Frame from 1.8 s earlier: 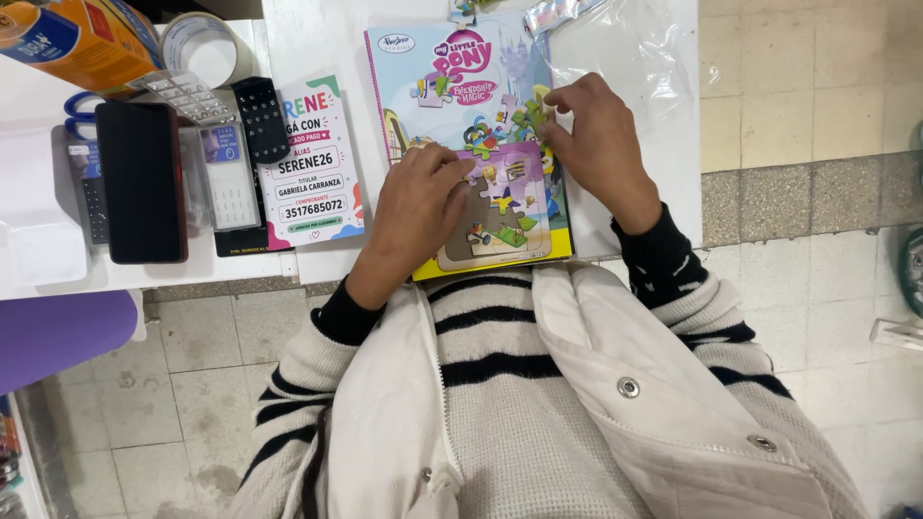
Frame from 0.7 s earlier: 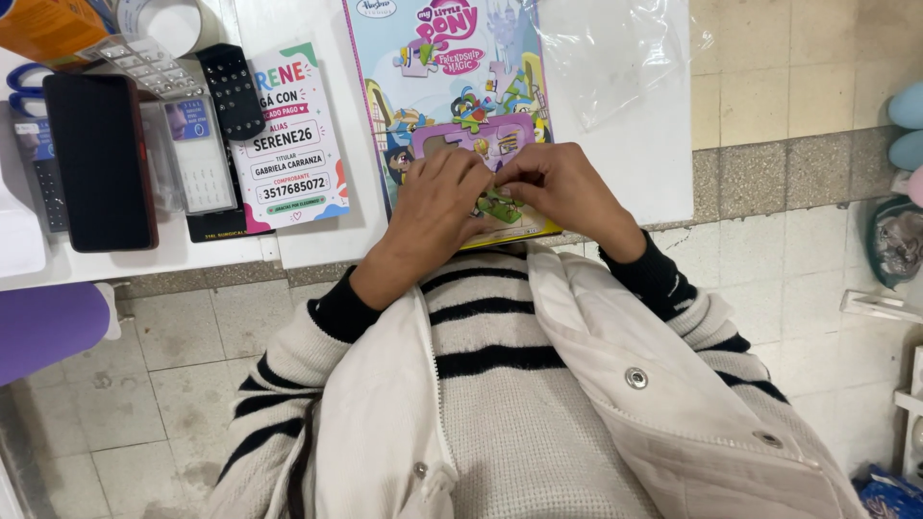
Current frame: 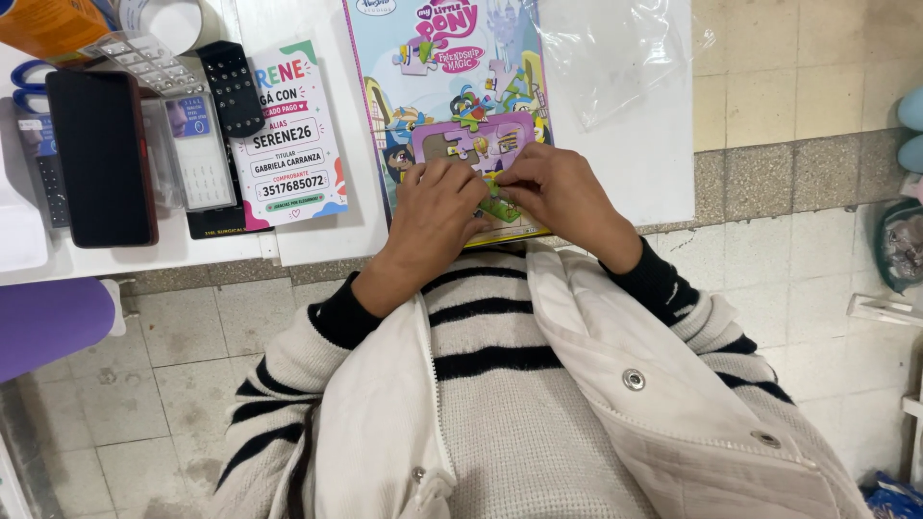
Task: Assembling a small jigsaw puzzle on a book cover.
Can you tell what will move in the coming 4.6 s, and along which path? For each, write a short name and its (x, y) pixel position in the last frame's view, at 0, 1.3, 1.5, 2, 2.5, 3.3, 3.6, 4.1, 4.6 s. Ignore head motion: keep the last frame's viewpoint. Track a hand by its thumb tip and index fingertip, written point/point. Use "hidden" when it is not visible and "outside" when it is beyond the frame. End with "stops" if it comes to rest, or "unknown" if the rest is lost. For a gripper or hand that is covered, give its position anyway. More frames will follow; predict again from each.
left hand: (489, 229)/(483, 190) (482, 234)/(486, 201) (483, 231)/(487, 191) (477, 217)/(485, 184) (475, 211)/(472, 181) (492, 196)/(480, 184) (488, 187)/(485, 181) stops
right hand: (507, 197)/(501, 182) (530, 231)/(512, 207) (531, 231)/(507, 205) (521, 220)/(512, 198) (520, 226)/(511, 204) (527, 217)/(522, 198) (526, 219)/(522, 206) (524, 219)/(522, 205) (526, 219)/(512, 197)

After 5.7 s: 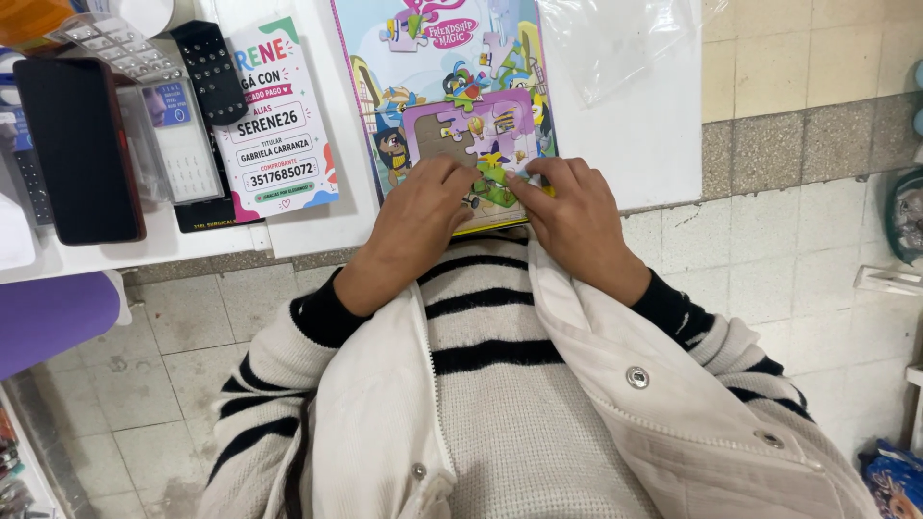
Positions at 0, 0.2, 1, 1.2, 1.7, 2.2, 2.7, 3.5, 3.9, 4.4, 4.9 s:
left hand: (465, 218)/(475, 178) (469, 214)/(482, 181) (456, 203)/(470, 185) (456, 197)/(470, 186) (459, 198)/(475, 184) (484, 198)/(485, 164) (476, 193)/(484, 176) (473, 191)/(486, 175) (471, 185)/(482, 173) (480, 191)/(484, 173) (477, 192)/(480, 185)

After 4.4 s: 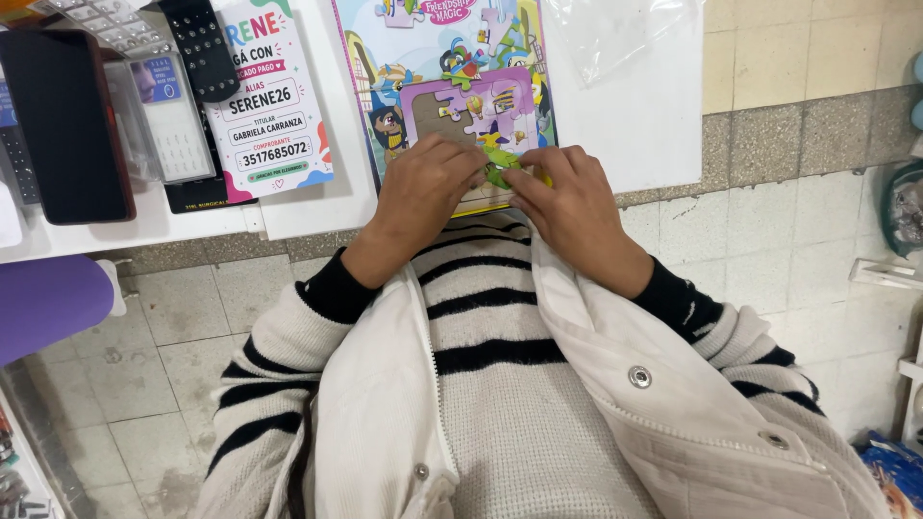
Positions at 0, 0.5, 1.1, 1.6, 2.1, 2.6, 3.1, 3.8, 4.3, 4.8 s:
green jigsaw piece: (500, 157) (502, 157) (505, 159) (506, 161) (487, 142) stops
left hand: (479, 180)/(482, 160) (475, 180)/(478, 173) (483, 197)/(481, 173) (484, 194)/(485, 174) (470, 204)/(479, 176) (471, 212)/(481, 181) (473, 210)/(481, 173) (471, 211)/(479, 168) (461, 205)/(468, 173) (454, 177)/(454, 128)
right hand: (514, 200)/(505, 174) (517, 203)/(511, 181) (525, 191)/(529, 174) (534, 218)/(519, 194) (525, 215)/(519, 186) (514, 205)/(507, 168) (513, 213)/(508, 170) (508, 221)/(506, 164) (510, 218)/(499, 173) (503, 172)/(493, 127)

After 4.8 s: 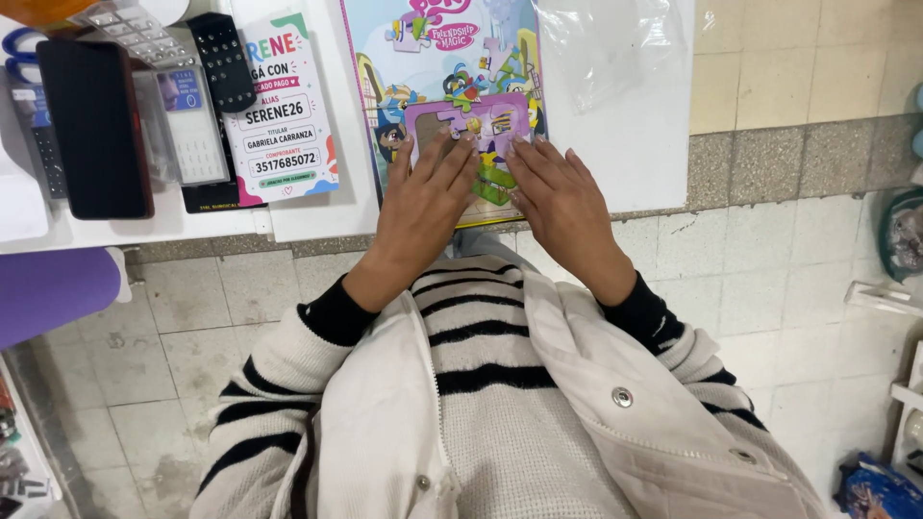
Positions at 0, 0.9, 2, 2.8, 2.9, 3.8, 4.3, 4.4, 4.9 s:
multicolored jigsaw piece with red and blue: (463, 92) (463, 92) (495, 67) (474, 127) (474, 134) (470, 163) (472, 165) (467, 169) hidden
left hand: (471, 200)/(473, 154) (474, 191)/(482, 143) (462, 154)/(461, 137) (456, 137)/(474, 110) (464, 143)/(479, 114) (465, 155)/(468, 146) (455, 177)/(467, 161) (457, 190)/(463, 163) (461, 214)/(461, 173)
right hand: (518, 197)/(510, 154) (511, 173)/(500, 131) (499, 80)/(508, 52) (503, 128)/(493, 111) (501, 135)/(492, 114) (491, 183)/(484, 159) (492, 194)/(477, 181) (494, 192)/(477, 174) (497, 206)/(483, 180)

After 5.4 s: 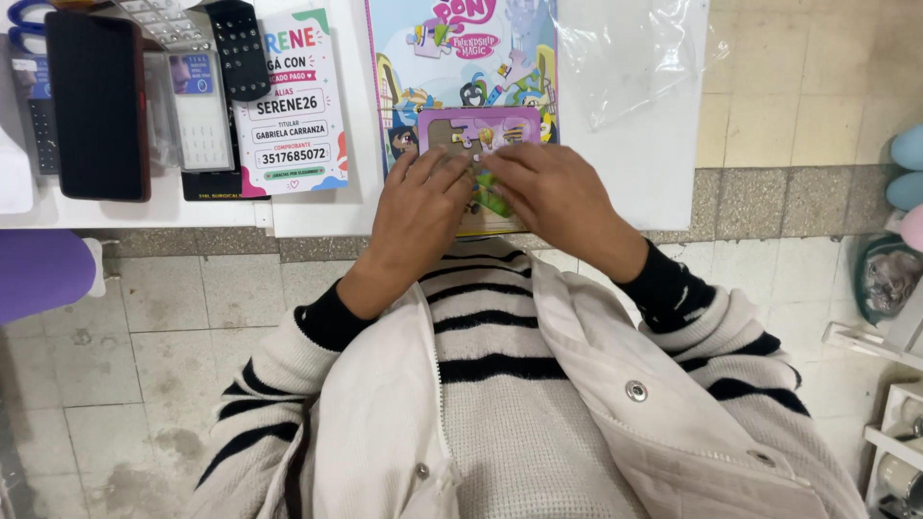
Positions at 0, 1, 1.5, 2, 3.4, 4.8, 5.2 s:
lilac jigsaw piece with green tip: (428, 40) (460, 74) (477, 145) (464, 152) (436, 143) (457, 155) (472, 152)
left hand: (462, 198)/(468, 172) (436, 122)/(426, 92) (462, 156)/(472, 125) (454, 155)/(455, 142) (421, 137)/(419, 130) (447, 166)/(459, 137) (456, 205)/(464, 151)
right hand: (498, 190)/(483, 158) (474, 86)/(488, 78) (493, 162)/(487, 135) (477, 159)/(470, 139) (474, 170)/(458, 146) (505, 175)/(475, 148) (497, 154)/(495, 141)

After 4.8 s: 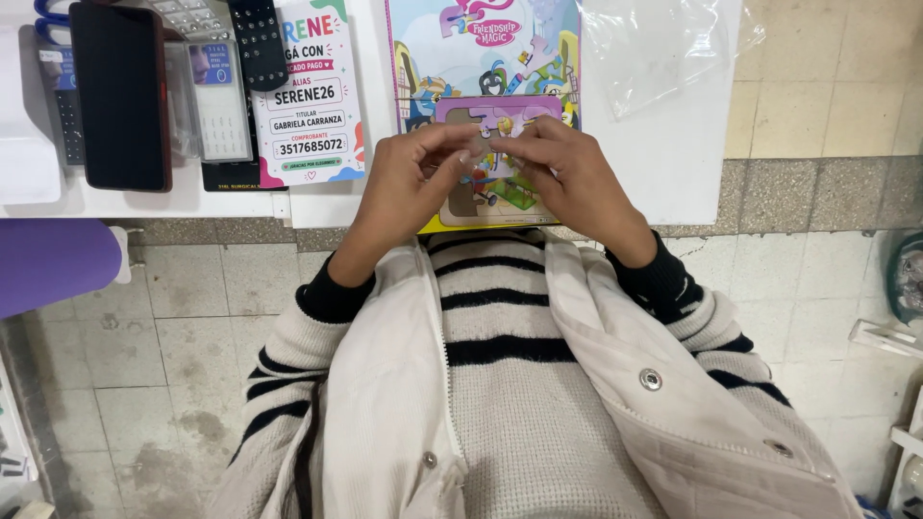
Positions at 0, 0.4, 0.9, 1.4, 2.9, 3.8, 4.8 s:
lilac jigsaw piece with green tip: (480, 146) (493, 143) (485, 155) (466, 142) (468, 148) (464, 159) (464, 161)
left hand: (465, 156)/(478, 126) (473, 196)/(483, 140) (470, 163)/(477, 141) (449, 130)/(453, 113) (455, 133)/(460, 107) (453, 176)/(462, 135) (446, 166)/(455, 142)
right hand: (524, 165)/(494, 138) (515, 144)/(513, 131) (511, 152)/(504, 142) (510, 163)/(506, 147) (494, 172)/(484, 150) (499, 184)/(481, 167) (503, 193)/(476, 168)

